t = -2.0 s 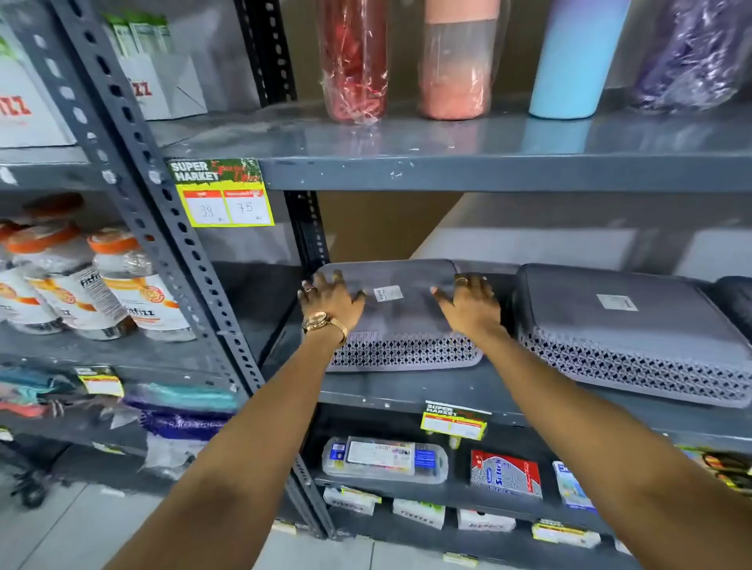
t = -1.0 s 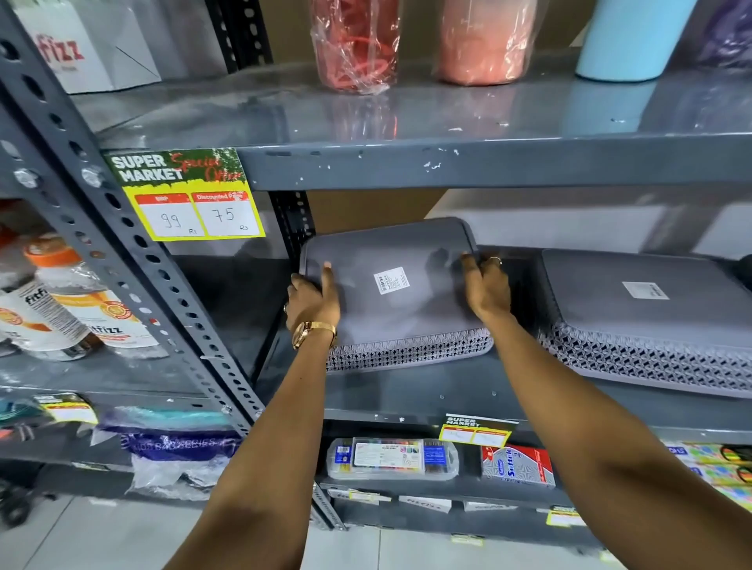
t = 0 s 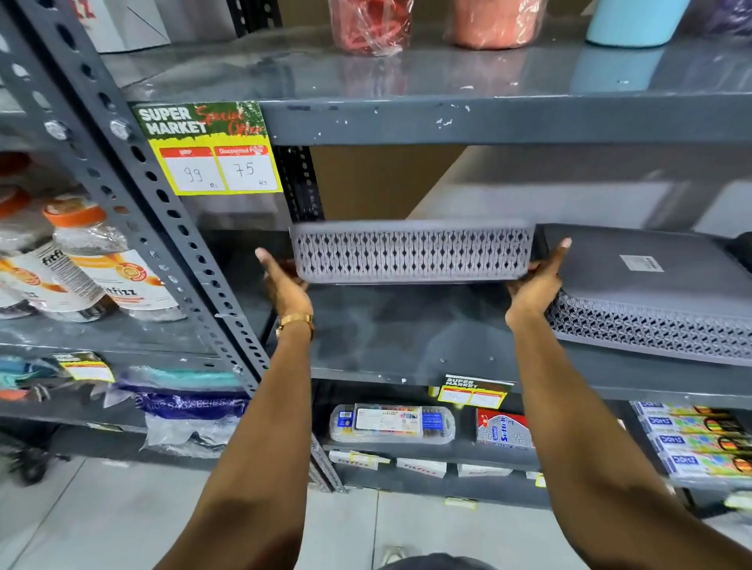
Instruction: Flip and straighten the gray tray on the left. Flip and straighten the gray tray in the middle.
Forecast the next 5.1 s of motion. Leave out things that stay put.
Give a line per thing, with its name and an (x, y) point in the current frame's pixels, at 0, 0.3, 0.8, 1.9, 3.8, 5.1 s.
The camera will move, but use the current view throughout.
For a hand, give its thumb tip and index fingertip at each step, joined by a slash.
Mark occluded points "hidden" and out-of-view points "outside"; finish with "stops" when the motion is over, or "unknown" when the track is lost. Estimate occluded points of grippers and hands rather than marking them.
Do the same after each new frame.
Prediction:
gray perforated plastic tray: (411, 251) (407, 301) (403, 301) (386, 295) stops
gray perforated plastic tray: (649, 288) (649, 288) (649, 288) (649, 288) (674, 289) (649, 302)
left hand: (264, 250)/(278, 257) (320, 275)/(321, 287) (304, 312)/(297, 272) (395, 275)/(374, 235) (569, 272)/(541, 258) (580, 286)/(563, 254)
right hand: (562, 238)/(528, 266) (519, 275)/(505, 296) (495, 308)/(495, 289) (505, 274)/(530, 270) outside outside

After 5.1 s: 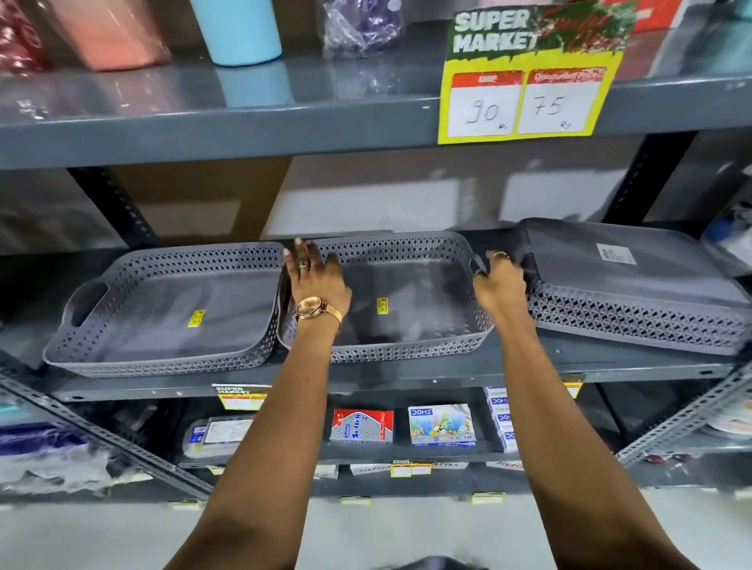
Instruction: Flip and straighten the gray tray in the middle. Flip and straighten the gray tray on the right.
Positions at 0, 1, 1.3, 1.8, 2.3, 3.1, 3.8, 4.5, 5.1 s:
gray perforated plastic tray: (385, 296) (413, 294) (413, 294) (413, 294) (413, 294) (413, 294) (398, 297) (375, 287) (378, 291)
gray perforated plastic tray: (629, 282) (555, 285) (550, 283) (570, 227) (570, 266) (584, 281) (605, 282) (579, 282) (583, 284)
left hand: (338, 286)/(328, 256) (595, 255)/(539, 243) (570, 268)/(520, 261) (534, 157)/(503, 182) (503, 251)/(521, 240) (507, 286)/(496, 268) (333, 291)/(302, 261) (279, 292)/(272, 266) (284, 302)/(279, 269)
right hand: (482, 276)/(488, 261) (661, 259)/(724, 240) (664, 250)/(709, 256) unknown

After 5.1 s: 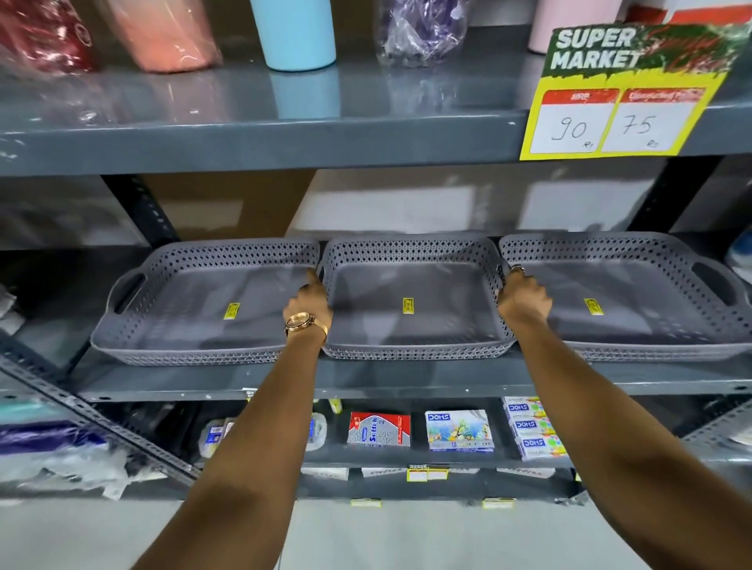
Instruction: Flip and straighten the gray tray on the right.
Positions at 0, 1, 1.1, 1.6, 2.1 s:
gray perforated plastic tray: (214, 301) (205, 317) stops
gray perforated plastic tray: (412, 297) (413, 318) stops
gray perforated plastic tray: (620, 296) (635, 320) (635, 319) (635, 317) (633, 313)
left hand: (314, 306)/(309, 272) (313, 325)/(302, 295) stops
right hand: (514, 292)/(517, 284) (515, 309)/(521, 305) (514, 308)/(521, 305) (513, 307)/(520, 302) (508, 307)/(520, 302)

